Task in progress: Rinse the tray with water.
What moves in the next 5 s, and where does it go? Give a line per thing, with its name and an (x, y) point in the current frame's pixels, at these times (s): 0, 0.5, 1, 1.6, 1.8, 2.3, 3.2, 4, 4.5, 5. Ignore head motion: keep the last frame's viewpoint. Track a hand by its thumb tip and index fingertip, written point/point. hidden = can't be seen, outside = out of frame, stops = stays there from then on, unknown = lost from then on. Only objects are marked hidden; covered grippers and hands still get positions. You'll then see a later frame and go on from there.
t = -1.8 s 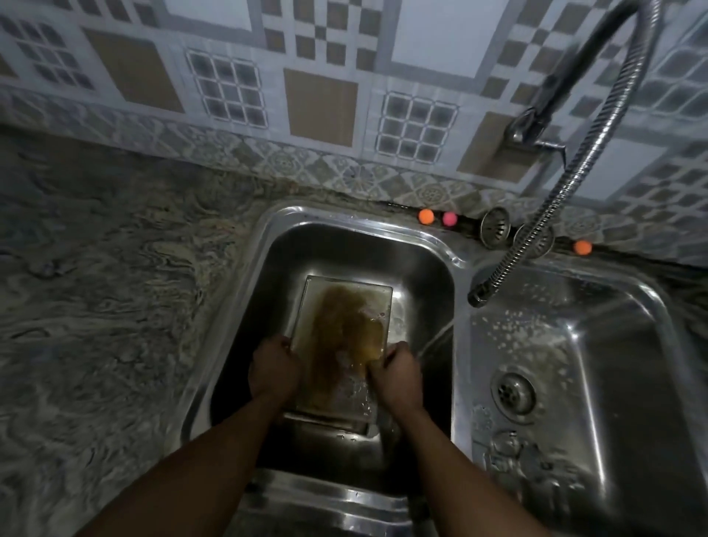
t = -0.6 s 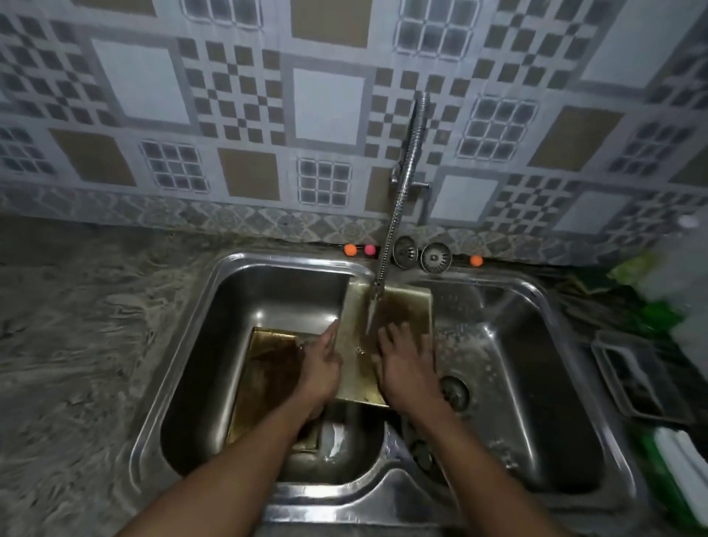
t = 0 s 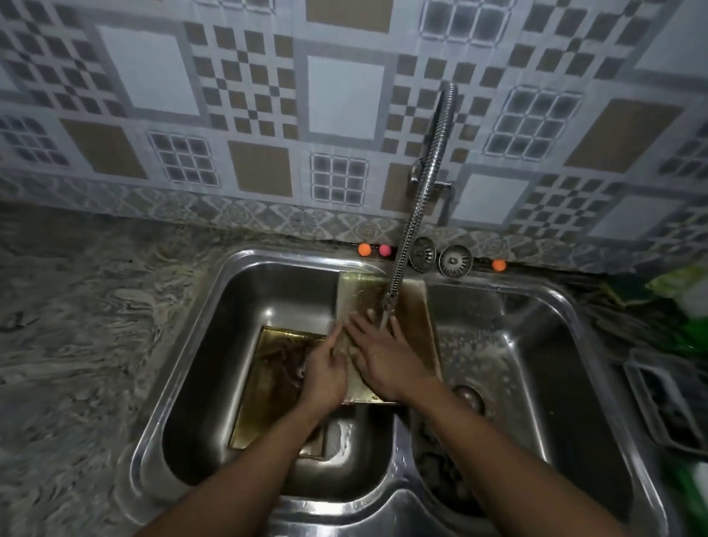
stained rectangular metal tray: (387, 338) (390, 342) (428, 313) (412, 293) (411, 311) (410, 335) (408, 324) (412, 322) (386, 312) (360, 321)
left hand: (341, 351)/(343, 321) (346, 347)/(344, 321) (385, 326)/(399, 311) (375, 324)/(384, 296) (368, 327)/(376, 296) (361, 339)/(362, 314) (381, 339)/(369, 306) (385, 336)/(381, 300) (404, 326)/(411, 295) (344, 326)/(346, 287)
right hand: (351, 348)/(348, 317) (359, 323)/(356, 301) (433, 334)/(449, 305) (388, 328)/(398, 296) (400, 332)/(420, 301) (375, 341)/(380, 310) (452, 354)/(459, 335) (453, 357)/(443, 353) (388, 355)/(380, 337) (373, 335)/(363, 322)

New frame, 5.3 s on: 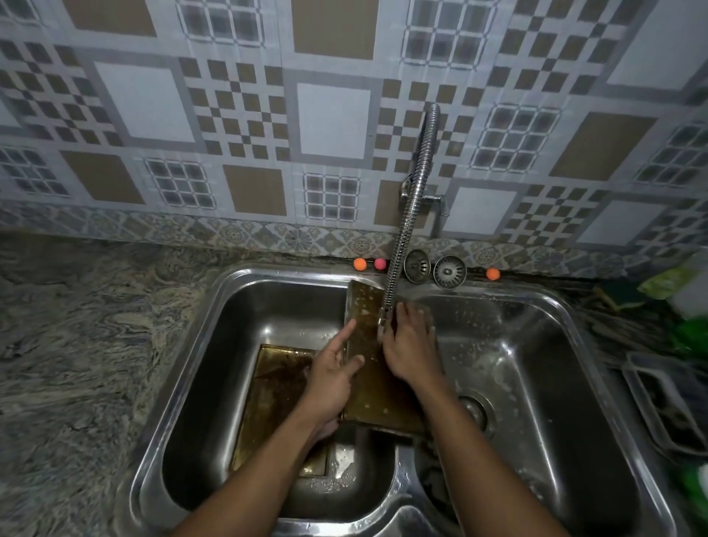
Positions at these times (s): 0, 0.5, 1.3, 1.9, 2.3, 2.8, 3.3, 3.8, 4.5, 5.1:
stained rectangular metal tray: (386, 359) (405, 381) (390, 344) (394, 345) (393, 335) (392, 334) (394, 350) (393, 338) (395, 350) (400, 354)
left hand: (360, 360)/(356, 319) (367, 373)/(365, 332) (359, 340)/(352, 308) (369, 338)/(360, 302) (365, 331)/(356, 296) (355, 315)/(354, 296) (373, 338)/(363, 310) (374, 327)/(364, 302) (382, 351)/(387, 327) (364, 371)/(362, 332)
right hand: (385, 320)/(399, 302) (412, 332)/(425, 317) (368, 360)/(368, 326) (402, 358)/(416, 334) (375, 343)/(372, 314) (360, 316)/(360, 290) (399, 340)/(406, 323) (406, 334)/(410, 317) (393, 351)/(408, 301) (430, 380)/(453, 334)

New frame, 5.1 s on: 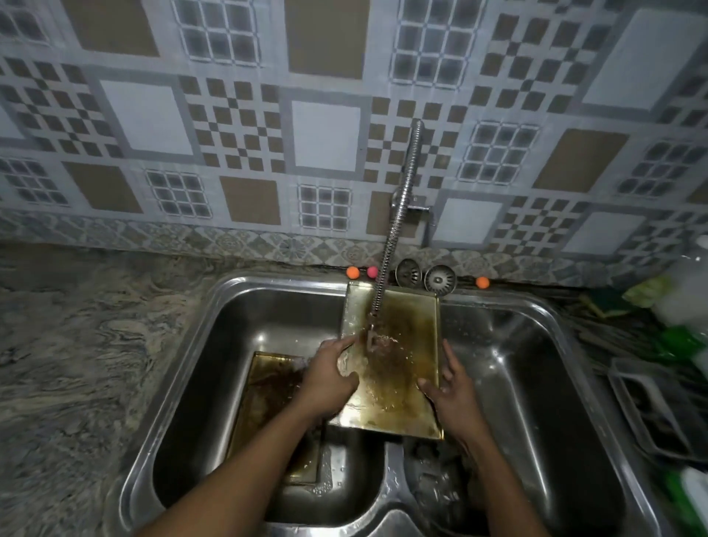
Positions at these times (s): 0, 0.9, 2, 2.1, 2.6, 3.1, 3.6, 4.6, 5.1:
stained rectangular metal tray: (391, 360) (513, 352) (467, 405) (470, 402) stops
stained rectangular metal tray: (273, 413) (273, 413) (273, 413) (273, 413) (273, 413) (284, 414) (285, 418) (306, 351) (343, 357)
left hand: (354, 376)/(353, 338) (455, 375)/(479, 350) (461, 407)/(451, 401) (464, 397)/(452, 388) (377, 362)/(375, 356) (262, 391)/(263, 402) (251, 392)/(246, 399) (252, 364)/(249, 352) (292, 354)/(296, 335)
right hand: (419, 385)/(441, 340) (545, 367)/(555, 353) (509, 421)/(495, 401) (505, 407)/(496, 398) (393, 351)/(389, 349) (314, 396)/(316, 405) (319, 409)/(321, 409) (353, 365)/(343, 361) (395, 369)/(386, 364)

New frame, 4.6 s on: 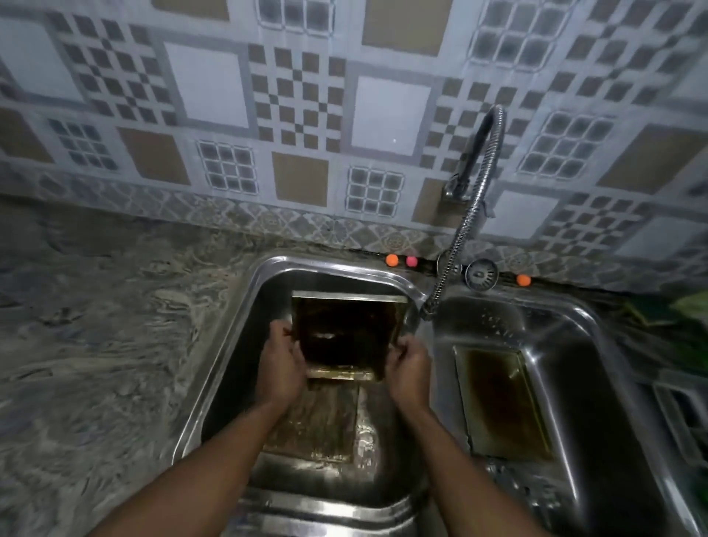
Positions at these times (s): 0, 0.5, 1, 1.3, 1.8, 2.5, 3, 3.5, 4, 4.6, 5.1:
stained rectangular metal tray: (346, 335) (384, 344) (414, 358) (431, 368) (440, 369) (447, 359) (424, 352) (415, 341) (412, 341) (395, 346) (426, 372)
left hand: (298, 344)/(296, 331) (339, 337)/(343, 319) (375, 355)/(377, 321) (389, 361)/(392, 328) (398, 360)/(403, 325) (402, 351)/(401, 320) (386, 348)/(389, 321) (375, 341)/(374, 316) (395, 349)/(383, 323) (391, 323)/(392, 286) (396, 350)/(393, 326)
right hand: (397, 353)/(390, 349) (441, 360)/(433, 355) (443, 358)/(438, 335) (422, 332)/(447, 312) (429, 323)/(455, 307) (437, 351)/(454, 321) (418, 344)/(441, 315) (419, 374)/(404, 348) (458, 342)/(460, 312) (410, 370)/(406, 339) (427, 334)/(451, 315)

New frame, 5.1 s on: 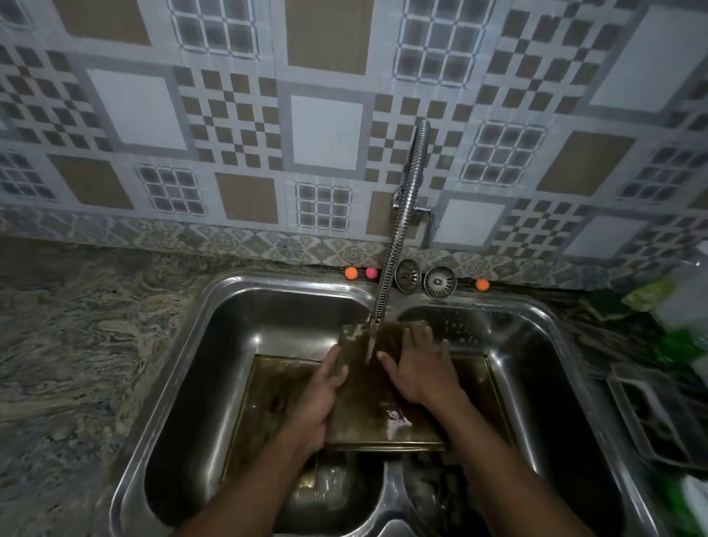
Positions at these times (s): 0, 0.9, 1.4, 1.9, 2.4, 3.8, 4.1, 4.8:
stained rectangular metal tray: (386, 386) (390, 374) (377, 371) (379, 354) (386, 366) (389, 375) (387, 384) (549, 335)
left hand: (350, 368)/(347, 343) (344, 356)/(341, 337) (352, 343)/(351, 319) (351, 331)/(346, 306) (355, 334)/(350, 312) (371, 358)/(361, 329) (362, 383)/(347, 347) (496, 368)/(518, 329)
right hand: (382, 349)/(407, 326) (368, 392)/(363, 356) (352, 350)/(347, 323) (384, 377)/(400, 347) (380, 310)/(384, 302) (414, 352)/(409, 308) (431, 380)/(436, 341) (549, 364)/(581, 322)

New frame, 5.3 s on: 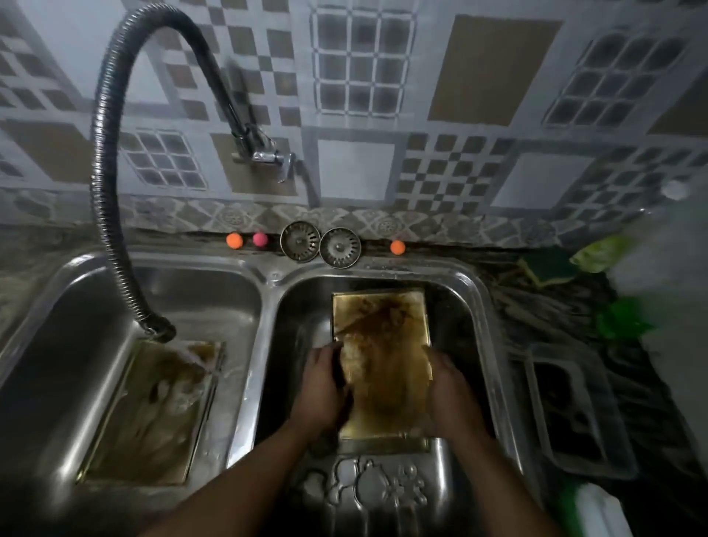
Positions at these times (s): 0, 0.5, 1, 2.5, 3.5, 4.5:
stained rectangular metal tray: (383, 364) (381, 389) (376, 389) stops
stained rectangular metal tray: (153, 412) (153, 412) (153, 412) (150, 387) (120, 388) (240, 387)
left hand: (345, 387)/(345, 344) (346, 407)/(350, 393) (335, 368)/(333, 350) (80, 400)/(95, 390) (41, 402)/(40, 393) (193, 406)/(190, 367)
right hand: (430, 377)/(416, 348) (426, 391)/(415, 383) (389, 375)/(390, 362) (181, 386)/(182, 384) (165, 406)/(146, 403) (230, 340)/(256, 311)

